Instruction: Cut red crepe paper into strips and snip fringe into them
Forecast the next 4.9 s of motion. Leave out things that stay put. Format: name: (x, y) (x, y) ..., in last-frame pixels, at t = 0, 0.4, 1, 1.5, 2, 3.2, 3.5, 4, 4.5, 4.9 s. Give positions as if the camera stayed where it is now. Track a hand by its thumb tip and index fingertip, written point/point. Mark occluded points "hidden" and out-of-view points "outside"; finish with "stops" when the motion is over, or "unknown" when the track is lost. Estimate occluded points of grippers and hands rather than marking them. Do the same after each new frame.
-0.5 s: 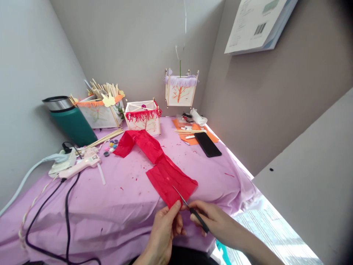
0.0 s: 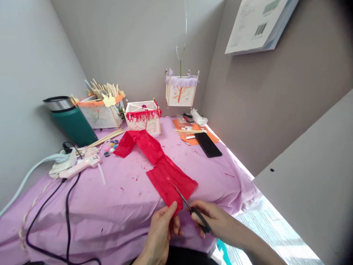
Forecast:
black-handled scissors: (191, 208) (188, 209) (186, 207) (181, 207) (180, 206) (176, 203) (175, 204) (175, 203) (175, 201) (171, 200)
left hand: (176, 201)/(178, 216) (177, 205)/(178, 222) (175, 207)/(175, 224) (174, 208)/(175, 227) (173, 210)/(174, 229) (169, 216)/(171, 235) (149, 182)/(147, 177) (151, 178)/(146, 180) (153, 174)/(152, 173) (157, 174)/(156, 172)
right hand: (192, 212)/(189, 218) (188, 214)/(183, 215) (186, 212)/(185, 217) (180, 212)/(177, 215) (178, 211)/(178, 215) (170, 206)/(172, 211) (171, 208)/(173, 211) (172, 207)/(172, 211) (174, 204)/(169, 206) (168, 205)/(164, 203)

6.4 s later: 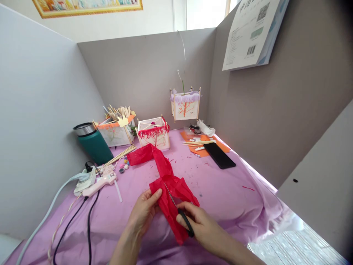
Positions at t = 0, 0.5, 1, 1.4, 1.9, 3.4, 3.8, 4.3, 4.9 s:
black-handled scissors: (178, 209) (177, 213) (177, 211) (175, 210) (175, 211) (202, 211) (210, 196) (162, 165) (180, 169)
large red crepe paper sheet: (163, 165) (162, 164) (162, 164) (162, 165) (161, 164) (161, 163) (146, 157) (140, 164) (141, 160)
red crepe paper strip: hidden (185, 194) (185, 194) (185, 193) (187, 194) (191, 186) (166, 157) (154, 167) (172, 156)
left hand: (163, 190)/(168, 188) (160, 186)/(163, 184) (160, 188)/(163, 187) (159, 188)/(163, 187) (159, 189)/(163, 190) (167, 180)/(167, 181) (148, 164)/(147, 170) (140, 167)/(139, 170) (159, 148)/(159, 149)
right hand: (176, 216)/(174, 217) (178, 219)/(173, 217) (176, 219)/(172, 217) (175, 218)/(173, 218) (174, 218)/(171, 217) (204, 221)/(201, 217) (209, 202)/(205, 196) (168, 171)/(165, 167) (188, 146)/(179, 150)

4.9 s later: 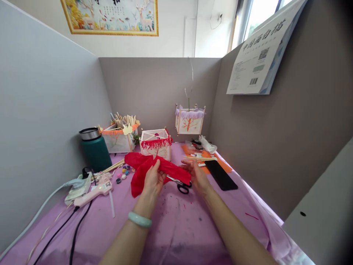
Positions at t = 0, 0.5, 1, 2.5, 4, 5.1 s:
red crepe paper strip: (173, 171) (172, 173) (173, 173) (171, 172) (169, 168) (178, 176)
left hand: (161, 161)/(161, 161) (170, 168)/(169, 169) (175, 171)/(174, 172) (176, 171)/(174, 173) (165, 168)/(163, 169) (179, 179)/(179, 179)
right hand: (191, 163)/(180, 165) (177, 175)/(179, 174) (179, 173)/(181, 174) (188, 169)/(186, 172) (187, 170)/(185, 167) (179, 177)/(178, 180)

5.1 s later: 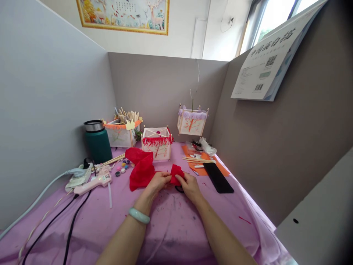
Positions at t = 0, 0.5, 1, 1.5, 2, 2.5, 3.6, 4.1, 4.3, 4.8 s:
left hand: (177, 177)/(177, 178) (178, 181)/(180, 178) (179, 176)/(180, 178) (178, 182)/(181, 180) (176, 174)/(172, 175) (173, 172)/(172, 168) (174, 170)/(171, 173) stops
right hand: (177, 175)/(176, 178) (177, 175)/(177, 174) (179, 174)/(179, 176) (177, 175)/(182, 165) (183, 171)/(184, 172) (183, 170)/(184, 172) (182, 170)/(184, 172) (182, 171)/(182, 173) stops

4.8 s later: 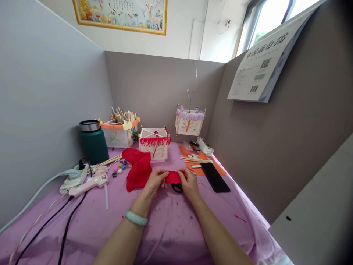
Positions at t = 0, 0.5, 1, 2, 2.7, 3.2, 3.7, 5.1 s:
black-handled scissors: (176, 187) (176, 187) (176, 187) (176, 187) (176, 187) (176, 187) (176, 187) (176, 175)
red crepe paper strip: (173, 177) (175, 174) (173, 175) (171, 171) (170, 170) (169, 170) (170, 169) (163, 166)
left hand: (171, 172)/(167, 174) (172, 170)/(168, 170) (173, 170)/(171, 171) (169, 169)/(168, 170) (171, 170)/(170, 174) (172, 172)/(170, 173) (167, 167)/(166, 170) (161, 165)/(158, 167)
right hand: (179, 171)/(178, 173) (182, 170)/(180, 172) (177, 173)/(176, 175) (176, 173)/(178, 178) (174, 175)/(175, 175) (175, 173)/(176, 175) (171, 175)/(173, 177) (179, 177)/(180, 175)

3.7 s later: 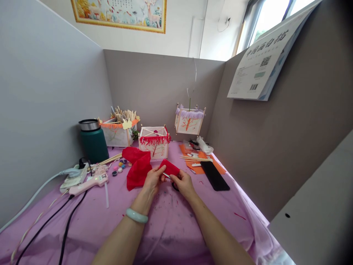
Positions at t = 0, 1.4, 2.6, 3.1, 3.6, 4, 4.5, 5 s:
black-handled scissors: (172, 181) (178, 172) (174, 179) stops
red crepe paper strip: (170, 168) (163, 164) (159, 167) (161, 165) stops
left hand: (167, 166)/(166, 169) (161, 164)/(158, 166) (156, 163)/(152, 167) (161, 164)/(155, 168) (163, 165)/(157, 169) (163, 165)/(157, 169) (164, 165)/(159, 168) (166, 166)/(162, 169)
right hand: (171, 174)/(173, 176) (179, 175)/(180, 174) (180, 182)/(172, 180) (181, 181)/(173, 179) stops

